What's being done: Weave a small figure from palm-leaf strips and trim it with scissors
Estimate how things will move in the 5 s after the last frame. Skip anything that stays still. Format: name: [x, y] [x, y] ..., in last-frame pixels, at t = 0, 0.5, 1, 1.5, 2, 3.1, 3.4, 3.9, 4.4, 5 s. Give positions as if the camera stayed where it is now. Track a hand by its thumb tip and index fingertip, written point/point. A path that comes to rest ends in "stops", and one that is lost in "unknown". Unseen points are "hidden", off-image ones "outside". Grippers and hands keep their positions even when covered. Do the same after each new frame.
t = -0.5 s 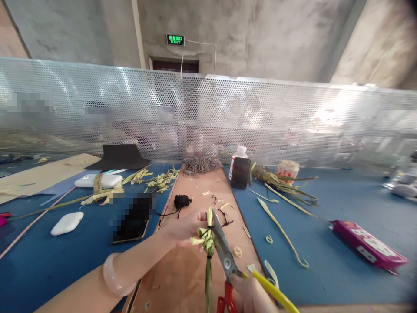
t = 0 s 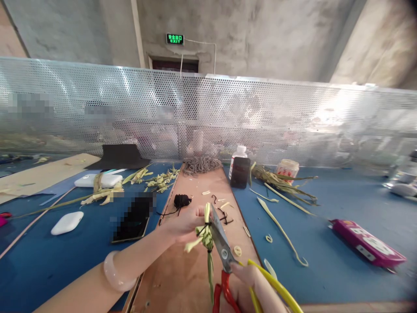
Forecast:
woven palm-leaf figure: [207, 237] [210, 252] [210, 252] [210, 251] [210, 251] [209, 250] [209, 250] [209, 250] [209, 248] [206, 247]
scissors with red and yellow handles: hidden [251, 277] [279, 289] [262, 294] [251, 288] [250, 294] [247, 293] [232, 296] [220, 289] [209, 283]
left hand: [211, 219]/[213, 227] [213, 224]/[209, 230] [206, 218]/[201, 219] [204, 249]/[196, 262] [199, 244]/[198, 253] [203, 245]/[203, 250] [202, 246]/[202, 244] [197, 246]/[199, 242] [194, 247]/[195, 243] [189, 247]/[194, 244]

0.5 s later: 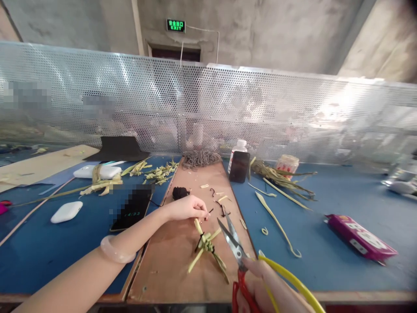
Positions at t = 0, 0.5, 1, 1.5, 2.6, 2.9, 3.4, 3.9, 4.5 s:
scissors with red and yellow handles: [245, 266] [271, 278] [254, 282] [244, 276] [242, 281] [240, 281] [225, 283] [214, 277] [204, 271]
left hand: [210, 217]/[205, 222] [203, 210]/[198, 211] [200, 240]/[192, 252] [196, 234]/[195, 243] [199, 236]/[200, 240] [198, 237]/[198, 235] [194, 237]/[195, 233] [190, 238]/[191, 234] [186, 238]/[190, 235]
right hand: [239, 253]/outside [259, 260]/outside [253, 263]/outside [246, 280]/[237, 307] [237, 256]/[221, 258] [242, 268]/outside [222, 272]/outside unknown

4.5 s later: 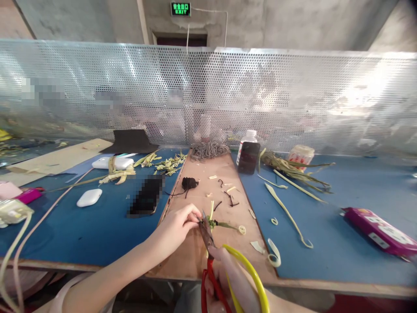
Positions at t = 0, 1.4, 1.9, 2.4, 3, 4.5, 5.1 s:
woven palm-leaf figure: [211, 224] [212, 221] [212, 222] [212, 222] [211, 218] [213, 180] [218, 185]
scissors with red and yellow handles: [213, 254] [207, 243] [210, 244] [249, 219] [280, 199] stops
left hand: [195, 223]/[199, 221] [196, 219]/[198, 218] [193, 211]/[194, 210] [211, 197]/[214, 199] [200, 210]/[202, 213] [215, 184]/[218, 186] [208, 182]/[221, 190]
right hand: [212, 246]/[209, 290] [210, 230]/[197, 278] [211, 234]/[202, 275] unknown

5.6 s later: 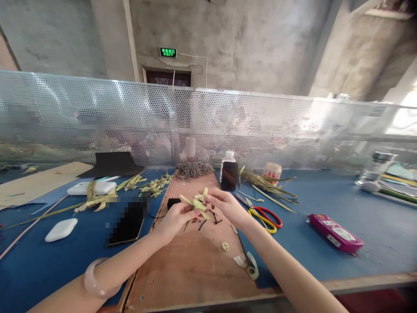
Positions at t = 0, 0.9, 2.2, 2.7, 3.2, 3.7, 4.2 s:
woven palm-leaf figure: [199, 204] [194, 200] [193, 200] [193, 202] [191, 204] [189, 198] [191, 203]
scissors with red and yellow handles: [258, 214] [258, 214] hidden [205, 195] [204, 198] [222, 199] [226, 217]
left hand: [201, 211]/[205, 207] [197, 204]/[196, 200] [194, 202]/[197, 200] [195, 206]/[197, 203] [196, 207]/[199, 206] [191, 199]/[193, 195] [194, 205]/[195, 202]

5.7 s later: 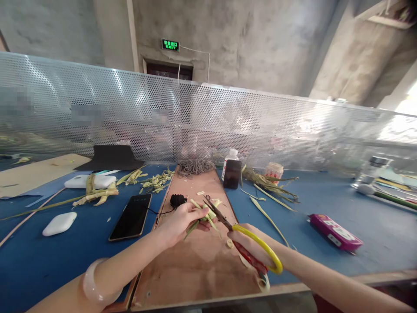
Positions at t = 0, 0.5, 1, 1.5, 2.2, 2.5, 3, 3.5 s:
woven palm-leaf figure: [205, 215] [204, 206] [217, 228] [208, 209] [205, 217] [205, 222] [211, 230] [206, 218]
scissors with red and yellow handles: [237, 230] [234, 218] [250, 253] [236, 219] [231, 241] [231, 243] [232, 252] [239, 246]
left hand: [209, 209]/[209, 214] [206, 202]/[207, 207] [221, 223]/[219, 228] [211, 205]/[209, 208] [209, 211]/[208, 215] [208, 215]/[208, 219] [215, 224]/[214, 229] [208, 213]/[209, 216]
right hand: [231, 234]/[239, 248] [227, 224]/[241, 236] [241, 254]/[254, 281] [231, 221]/[242, 233] [225, 241]/[233, 256] [222, 242]/[231, 260] [222, 245]/[230, 268] [232, 246]/[242, 270]

